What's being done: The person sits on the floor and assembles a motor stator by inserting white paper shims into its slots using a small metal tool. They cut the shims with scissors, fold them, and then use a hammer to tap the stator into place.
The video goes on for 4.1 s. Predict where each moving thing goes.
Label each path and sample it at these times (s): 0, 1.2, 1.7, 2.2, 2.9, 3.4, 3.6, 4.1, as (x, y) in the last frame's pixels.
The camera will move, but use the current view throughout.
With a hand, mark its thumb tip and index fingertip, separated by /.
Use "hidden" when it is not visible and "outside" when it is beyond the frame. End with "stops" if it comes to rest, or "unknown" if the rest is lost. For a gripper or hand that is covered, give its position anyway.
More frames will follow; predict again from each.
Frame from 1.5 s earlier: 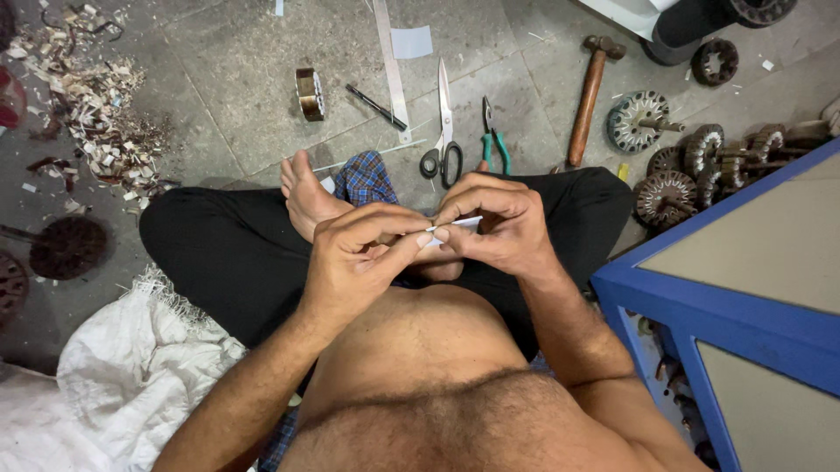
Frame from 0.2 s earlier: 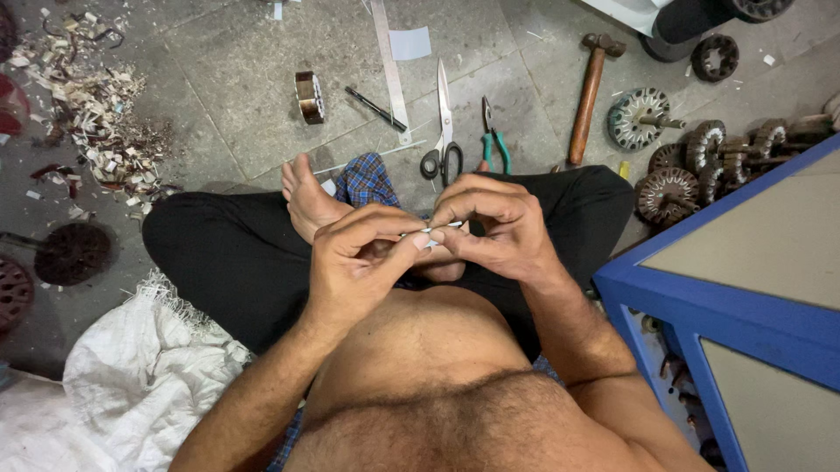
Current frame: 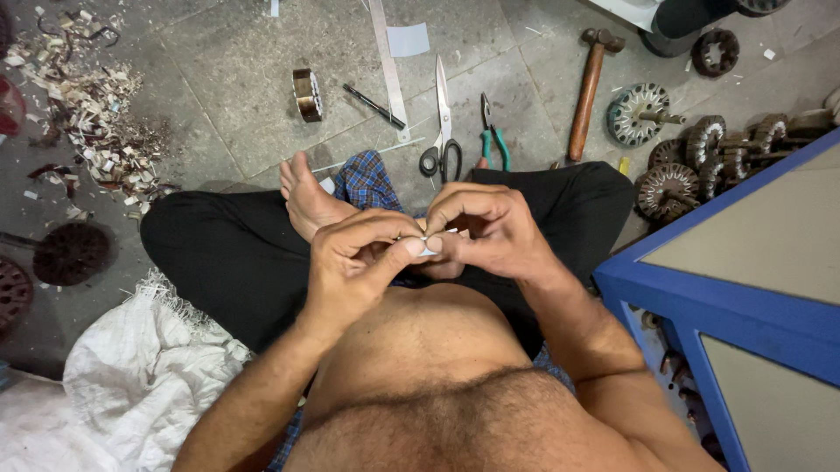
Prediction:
small white paper shim: (427, 244) (402, 243) (416, 254) (419, 257) (422, 157) (448, 98) (459, 82) (461, 71)
black-handled scissors: (444, 131) (444, 131) (444, 131) (444, 131) (449, 92) (503, 53) (520, 9) (520, 9)
green-handled pliers: (490, 130) (490, 130) (490, 130) (490, 130) (490, 130) (490, 130) (512, 122) (505, 86)
left hand: (418, 246)/(419, 234) (399, 242)/(403, 227) (404, 251)/(411, 240) (395, 263)/(399, 252) (405, 163)/(404, 152) (443, 117)/(446, 111) (449, 104)/(455, 97) (451, 102)/(461, 89)
right hand: (430, 245)/(433, 232) (434, 238)/(433, 224) (431, 242)/(451, 212) (441, 240)/(472, 214) (439, 161)/(437, 139) (510, 93)/(514, 76) (502, 130)/(532, 104) (502, 103)/(502, 76)

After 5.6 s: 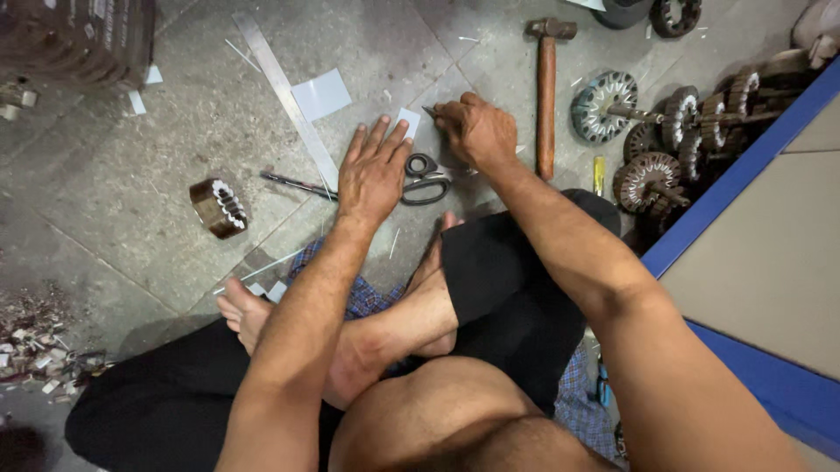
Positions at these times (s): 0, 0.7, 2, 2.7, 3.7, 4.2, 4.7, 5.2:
small white paper shim: (408, 123) (410, 119) (406, 122) (364, 202) (392, 365) (405, 402) (400, 416) (399, 437)
green-handled pliers: (446, 122) (442, 136) (449, 122) (462, 146) stops
left hand: (404, 159)/(408, 141) (407, 150)/(408, 140) (392, 153)/(409, 130) (340, 271)/(323, 243) (383, 375)/(381, 352) (398, 415)/(401, 396) (406, 421)/(396, 411) (409, 437)/(400, 433)
right hand: (441, 120)/(439, 109) (436, 141)/(433, 129) (440, 122)/(439, 99) (389, 189)/(382, 194) (414, 362)/(401, 350) (424, 378)/(419, 369) (422, 382)/(423, 372) (428, 405)/(427, 394)

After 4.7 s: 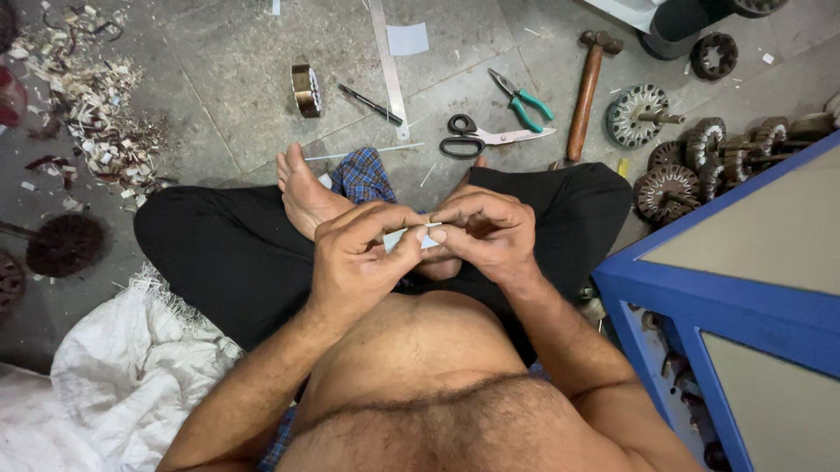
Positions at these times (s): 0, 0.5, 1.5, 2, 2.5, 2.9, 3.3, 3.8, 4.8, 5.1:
small white paper shim: (412, 237) (413, 233) (438, 225) (440, 224) (450, 229) (449, 225) (457, 230) (461, 226) stops
left hand: (420, 230)/(416, 215) (424, 226)/(420, 215) (427, 231)/(432, 213) (426, 234)/(433, 213) (428, 233)/(435, 220) (428, 235)/(434, 218) (431, 238)/(436, 224) (430, 234)/(436, 217) (433, 235)/(437, 221) (432, 236)/(436, 229)
right hand: (437, 227)/(440, 217) (443, 223)/(444, 214) (445, 228)/(448, 212) (449, 226)/(450, 212) (442, 234)/(445, 218) (453, 230)/(455, 214) (451, 236)/(450, 218) (460, 233)/(460, 216) (456, 231)/(456, 215) (449, 236)/(449, 220)

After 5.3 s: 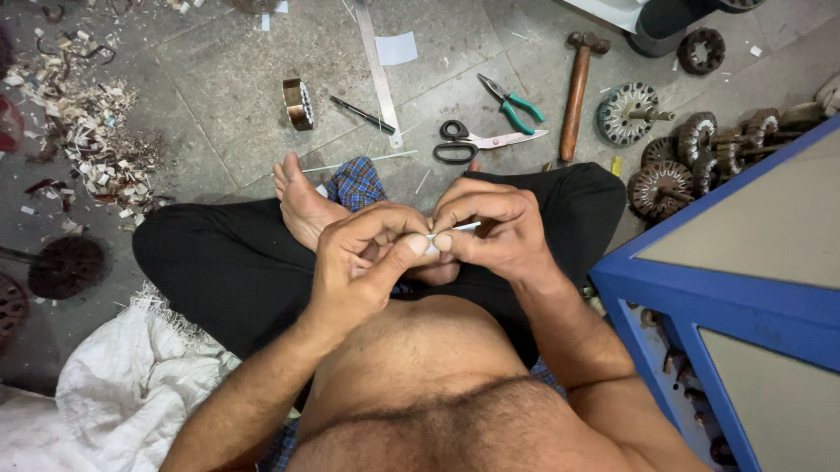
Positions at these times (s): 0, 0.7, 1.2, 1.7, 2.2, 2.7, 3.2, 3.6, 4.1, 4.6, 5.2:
small white paper shim: (445, 235) (440, 240) (438, 251) (442, 247) (468, 124) (469, 81) (469, 75) (468, 76) (472, 78) (469, 80) (465, 80)
green-handled pliers: (505, 98) (505, 98) (505, 98) (505, 98) (505, 98) (500, 110) (483, 107) (482, 106) (491, 105) (481, 118) (500, 90)
black pen: (362, 114) (362, 114) (362, 114) (362, 114) (362, 114) (362, 114) (371, 87) stops
left hand: (423, 238)/(429, 237) (415, 241)/(418, 228) (424, 246)/(431, 234) (416, 236)/(423, 229) (447, 136)/(447, 124) (453, 106)/(459, 99) (458, 102)/(462, 94) (460, 100)/(463, 91) (459, 100)/(462, 95) (457, 98)/(461, 94) (455, 89)/(468, 51)
right hand: (439, 241)/(439, 228) (460, 232)/(456, 224) (450, 241)/(448, 231) (467, 228)/(458, 228) (496, 139)/(493, 121) (506, 117)/(507, 101) (478, 108)/(480, 99) (485, 103)/(485, 95) (487, 110)/(489, 100) (477, 114)/(480, 106) (493, 91)/(498, 78)

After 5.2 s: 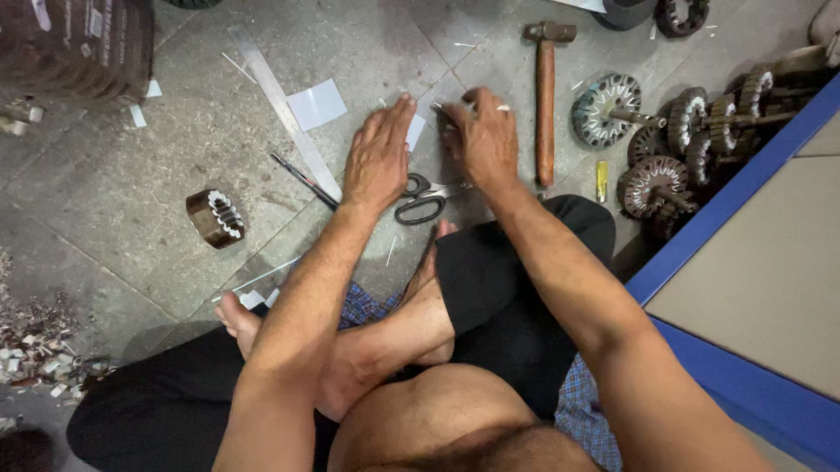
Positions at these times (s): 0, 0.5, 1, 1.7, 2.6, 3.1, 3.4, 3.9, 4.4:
small white paper shim: (413, 131) (398, 139) (342, 242) (426, 336) (443, 340) (438, 338) (440, 334) (431, 326) (377, 301)
black-handled scissors: (438, 193) (450, 201) (502, 229) (540, 334) (471, 440) (451, 448) (451, 467) outside (420, 397)
black pen: (306, 181) (304, 164) (312, 167) stops
left hand: (404, 143)/(409, 99) (400, 141)/(392, 120) (331, 259)/(323, 231) (417, 346)/(415, 322) (428, 351)/(425, 328) (426, 347)/(422, 322) (427, 343)/(423, 321) (423, 338)/(420, 316) (371, 308)/(365, 288)
right hand: (448, 132)/(450, 116) (425, 212)/(415, 179) (512, 216)/(537, 201) (546, 349)/(559, 315) (479, 462)/(457, 356) (462, 448)/(453, 334) (458, 446)/(452, 336) (451, 431)/(450, 338) (421, 337)/(426, 262)

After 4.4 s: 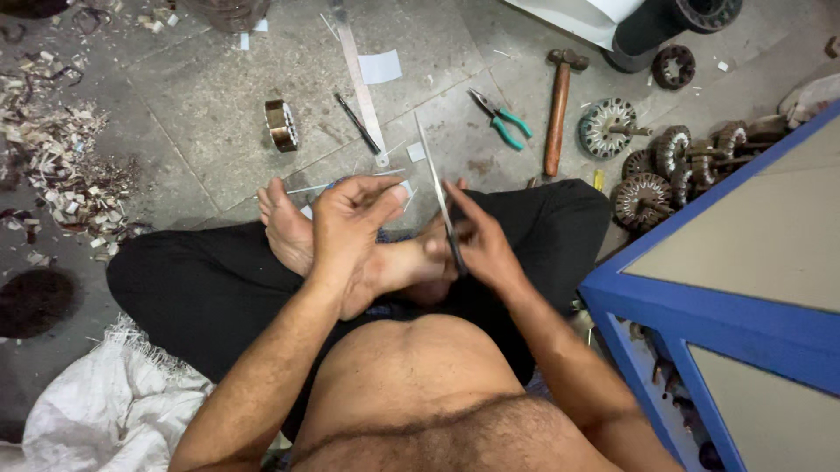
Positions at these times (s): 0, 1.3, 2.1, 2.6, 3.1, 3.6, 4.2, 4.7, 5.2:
small white paper shim: (406, 191) (322, 162) (294, 136) (283, 137) (272, 152) hidden hidden hidden hidden
black-handled scissors: (445, 212) (195, 98) stops
metal stator ring with white shims: (281, 126) (281, 126) (275, 126) (273, 142) (278, 152) stops
left hand: (400, 194)/(397, 181) (310, 163)/(307, 153) (269, 122)/(241, 117) (242, 137)/(222, 118) (263, 159)/(226, 123) (264, 169)/(227, 132) (256, 167)/(235, 130) stops
right hand: (431, 249)/(446, 188) (334, 170)/(339, 167) (295, 151)/(296, 130) (279, 143)/(281, 133) (271, 154)/(277, 149) (280, 167)/(279, 162) (277, 166)/(277, 158) (280, 167)/(283, 154) (286, 166)/(283, 159)

